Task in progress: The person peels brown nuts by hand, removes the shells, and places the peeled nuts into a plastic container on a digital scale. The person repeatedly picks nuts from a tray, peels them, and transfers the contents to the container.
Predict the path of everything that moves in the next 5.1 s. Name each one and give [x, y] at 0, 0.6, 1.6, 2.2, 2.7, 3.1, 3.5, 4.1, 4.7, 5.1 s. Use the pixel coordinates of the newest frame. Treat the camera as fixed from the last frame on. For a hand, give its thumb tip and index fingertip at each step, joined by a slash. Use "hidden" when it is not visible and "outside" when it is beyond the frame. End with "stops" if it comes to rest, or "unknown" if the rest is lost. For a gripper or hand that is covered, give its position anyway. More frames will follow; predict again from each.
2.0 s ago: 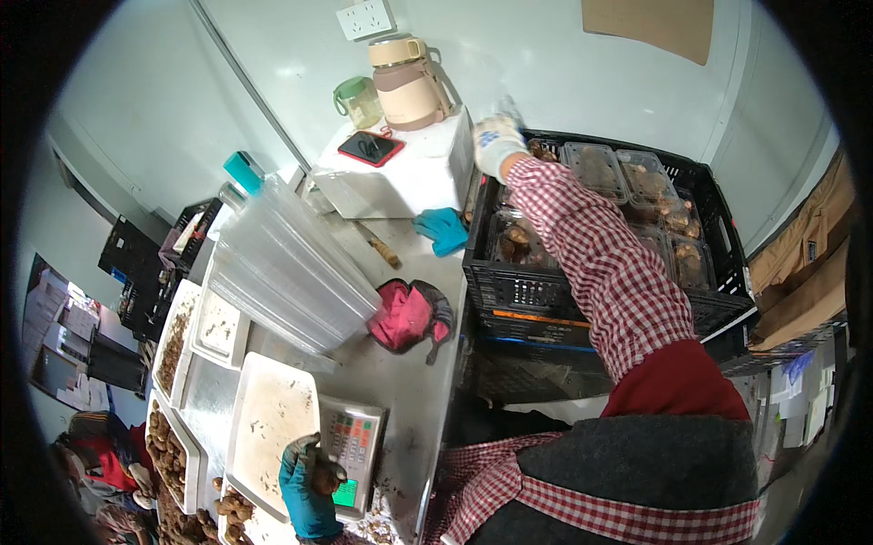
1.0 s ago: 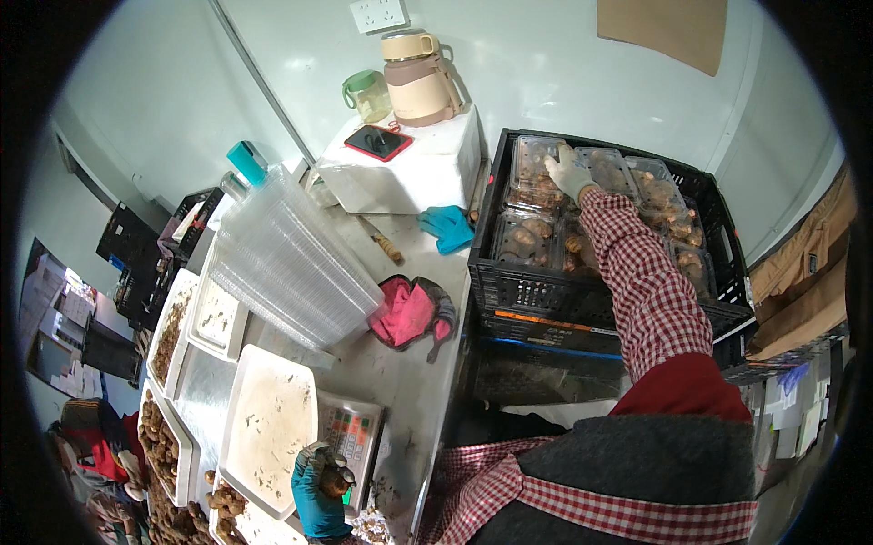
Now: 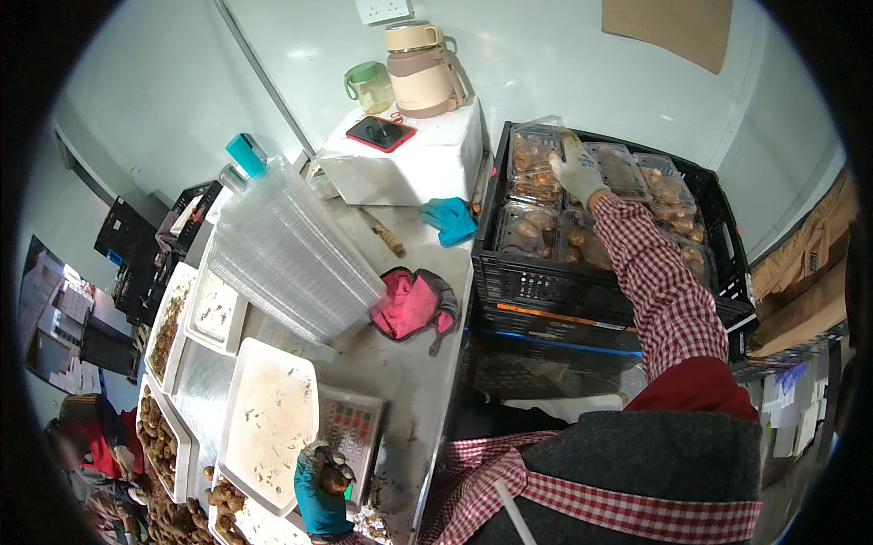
clear clamshell box filled with taro: [536, 154] [546, 154] [532, 182] [531, 204] [527, 212] [523, 212] [533, 179] [540, 156] stops
clear clamshell box filled with taro: [664, 183] [664, 183] [664, 183] [664, 183] [664, 183] [664, 183] [664, 183] [664, 183] [657, 184] [639, 173]
round brown taro with pale tip: [336, 478] [340, 471] [383, 418] hidden hidden hidden hidden hidden [353, 415] [332, 469]
left hand: [310, 454]/[322, 446] [316, 446]/[329, 439] [372, 383]/[383, 375] [561, 255]/[560, 221] [549, 251]/[557, 238] [534, 248]/[539, 227] [524, 239]/[524, 219] [492, 265]/[496, 245] [338, 382]/[339, 369] [311, 437]/[318, 425]
right hand: [553, 156]/[562, 141] [561, 166]/[567, 154] [557, 196]/[546, 197] [577, 190]/[570, 202] [572, 197]/[564, 186] [562, 198]/[551, 217] [570, 201]/[552, 207] [615, 175]/[630, 169] [674, 186]/[687, 194] [640, 142]/[651, 124]

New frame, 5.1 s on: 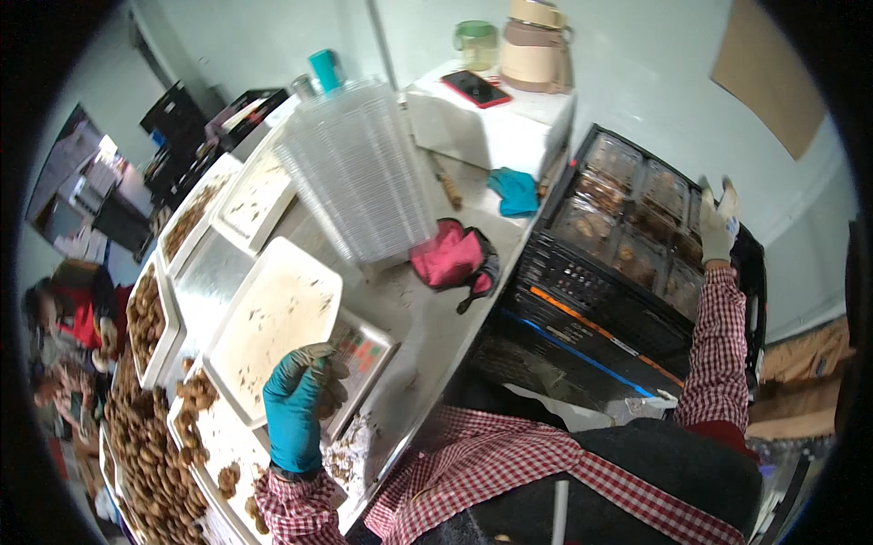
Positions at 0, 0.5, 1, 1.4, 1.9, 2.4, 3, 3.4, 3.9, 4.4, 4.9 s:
open clear clamshell container: hidden [336, 117] [314, 103] [279, 336] [268, 331] stops
round brown taro with pale tip: [329, 398] [277, 507] [305, 494] [317, 507] [286, 510] [255, 511] [281, 508] [288, 505] [276, 442] [270, 360] [270, 360]
oval brown taro: hidden [231, 484] [231, 484] [231, 484] [230, 485] [231, 475] [262, 482] [258, 483] [216, 343] [287, 337] [287, 337]
left hand: [318, 358]/[328, 348] [243, 483]/[250, 471] [279, 476]/[282, 460] [294, 489]/[295, 475] [234, 497]/[214, 486] [224, 486]/[233, 468] [245, 481]/[256, 465] [248, 485]/[255, 458] [243, 341]/[210, 318] [195, 367]/[173, 356] [196, 424]/[196, 403]
right hand: [707, 186]/[721, 173] [326, 137]/[325, 129] [319, 86]/[330, 82] [302, 335]/[291, 325] [299, 466]/[268, 456] [246, 471]/[242, 464] [261, 473]/[242, 470] [260, 475]/[266, 467] [332, 486]/[310, 481] [322, 489]/[314, 480] [284, 477]/[277, 474]

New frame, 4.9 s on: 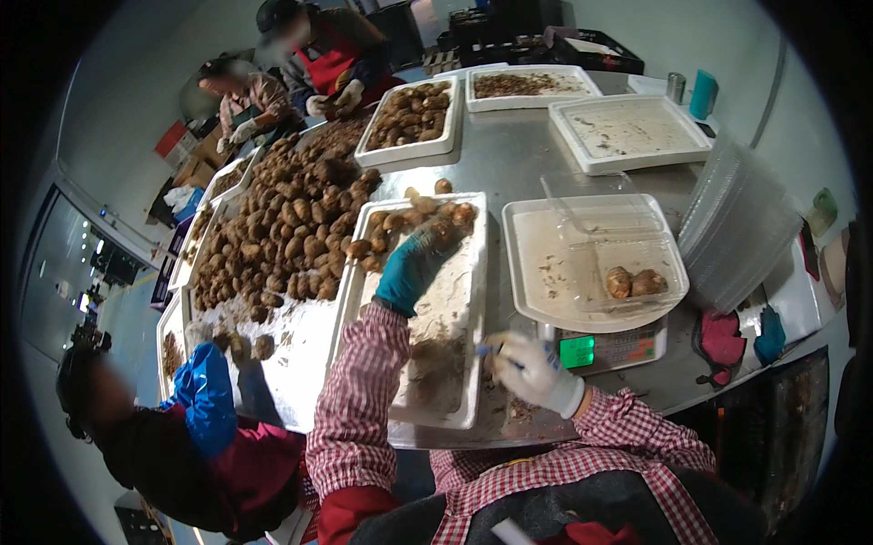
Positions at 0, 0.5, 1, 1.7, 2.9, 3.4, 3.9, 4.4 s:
round brown taro: [439, 234] [439, 325] [450, 312] hidden [446, 376] [471, 388] [470, 394] [457, 400]
oblong brown taro with pale tip: hidden [451, 228] [451, 228] [455, 224] [448, 331] [456, 357] [458, 360] [448, 364]
left hand: [429, 237]/[445, 221] [411, 320]/[450, 317] [446, 301]/[461, 288] [471, 229]/[460, 217] [441, 342]/[447, 315] [462, 359]/[446, 336] [463, 363]/[453, 340] [448, 366]/[447, 341]
right hand: [495, 363]/[487, 354] [460, 322]/[447, 300] [470, 319]/[470, 321] [480, 368]/[479, 357] [477, 348]/[489, 329] [494, 355]/[501, 354] stops

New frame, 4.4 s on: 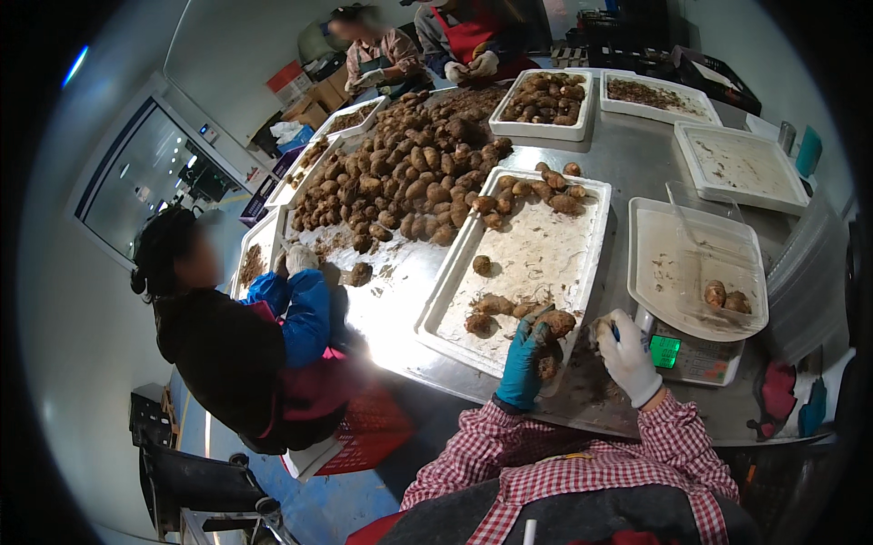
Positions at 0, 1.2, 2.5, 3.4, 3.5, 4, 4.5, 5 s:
round brown taro: [547, 365] [568, 376] [539, 362] [552, 377] [554, 379] [629, 319] [666, 289] [695, 262]
oblong brown taro with pale tip: [555, 324] [584, 334] [552, 323] [574, 331] [576, 332] [648, 270] [681, 298] [694, 292]
left hand: [551, 329]/[554, 307] [575, 329]/[585, 311] [539, 324]/[549, 305] [566, 341]/[568, 308] [571, 344]/[569, 309] [649, 264]/[640, 236] [703, 245]/[697, 223] [573, 185]/[552, 161]
right hand: [597, 329]/[602, 333] [611, 340]/[616, 336] [586, 333]/[589, 322] [605, 333]/[606, 329] [604, 334]/[605, 337] [703, 314]/[712, 293] [686, 326]/[687, 312] [676, 334]/[676, 314]

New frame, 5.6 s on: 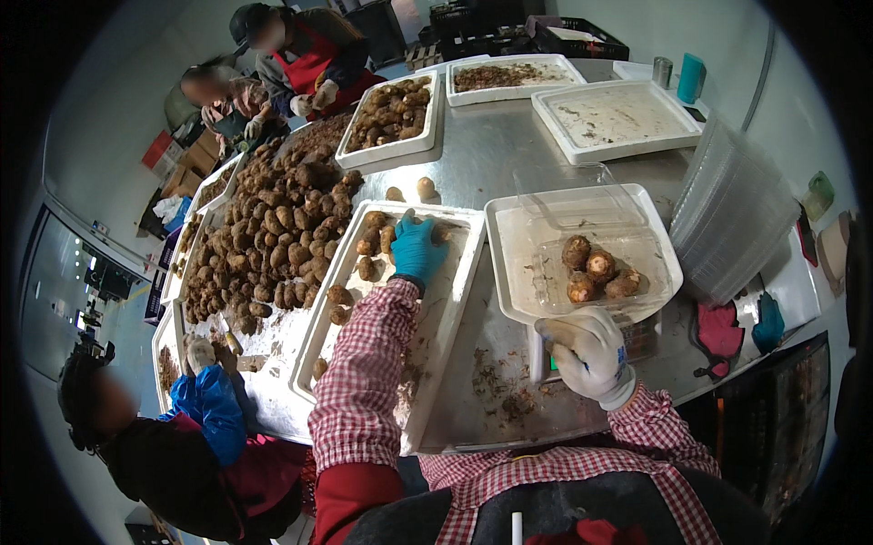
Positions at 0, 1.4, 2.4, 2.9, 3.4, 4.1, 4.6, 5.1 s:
white foam tray: [391, 313] [383, 329] stops
long slender brown taro: hidden [456, 331] [483, 321] [499, 310] [607, 260] stops
thick elongated brown taro: [439, 233] [474, 386] [474, 361] [487, 355] [488, 341] [497, 329] [497, 332] [506, 332]
small brown taro: hidden hidden hidden hidden [480, 376] [475, 354] [467, 358] hidden
round brown taro with pale cut end: hidden [439, 400] [448, 383] [454, 377] [458, 369] [468, 387] [477, 388] [486, 390]
left hand: [438, 244]/[432, 230] [450, 376]/[462, 348] [428, 342]/[460, 329] [456, 345]/[471, 329] [455, 337]/[471, 315] [451, 349]/[471, 331] [471, 345]/[472, 333] [479, 345]/[481, 337]
right hand: [554, 348]/[545, 328] [449, 321]/[442, 314] [507, 318]/[500, 292] [524, 314]/[526, 289] [558, 311]/[548, 283] [522, 328]/[519, 318] [514, 343]/[508, 311] [518, 332]/[516, 315]

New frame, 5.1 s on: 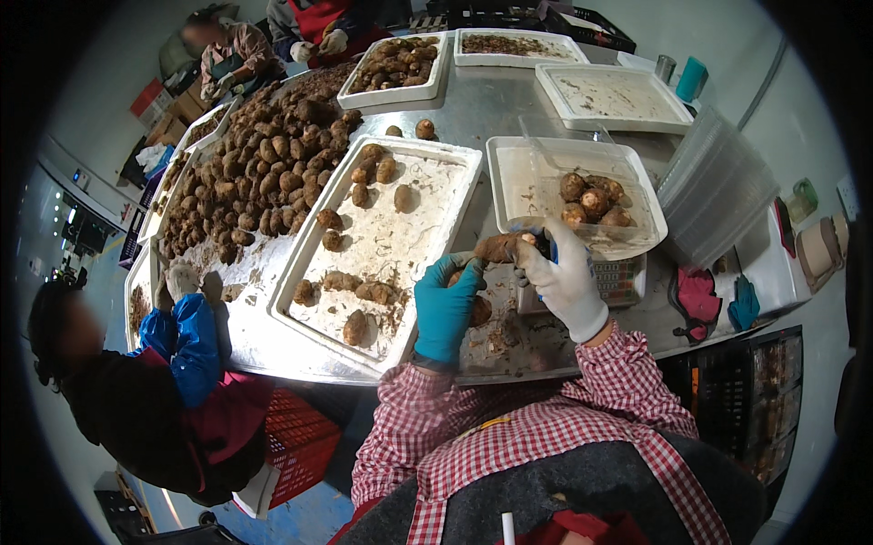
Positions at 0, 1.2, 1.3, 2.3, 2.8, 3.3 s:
thick elongated brown taro: [505, 248] [517, 247] [519, 247] [552, 199] stops
small brown taro: hidden [470, 281] [473, 280] [489, 281] [465, 282] [474, 280]
round brown taro with pale cut end: [477, 311] [465, 312] [467, 310] [480, 322] [463, 326] [473, 326]
left hand: [475, 261]/[476, 257] [459, 256]/[471, 257] [458, 256]/[470, 254] [479, 265]/[497, 246] [448, 249]/[494, 249] [451, 255]/[485, 249]
right hand: [519, 244]/[516, 231] [557, 235]/[539, 230] [562, 238]/[543, 231] [510, 271]/[504, 252] [496, 276]/[507, 270] [485, 286]/[485, 248]

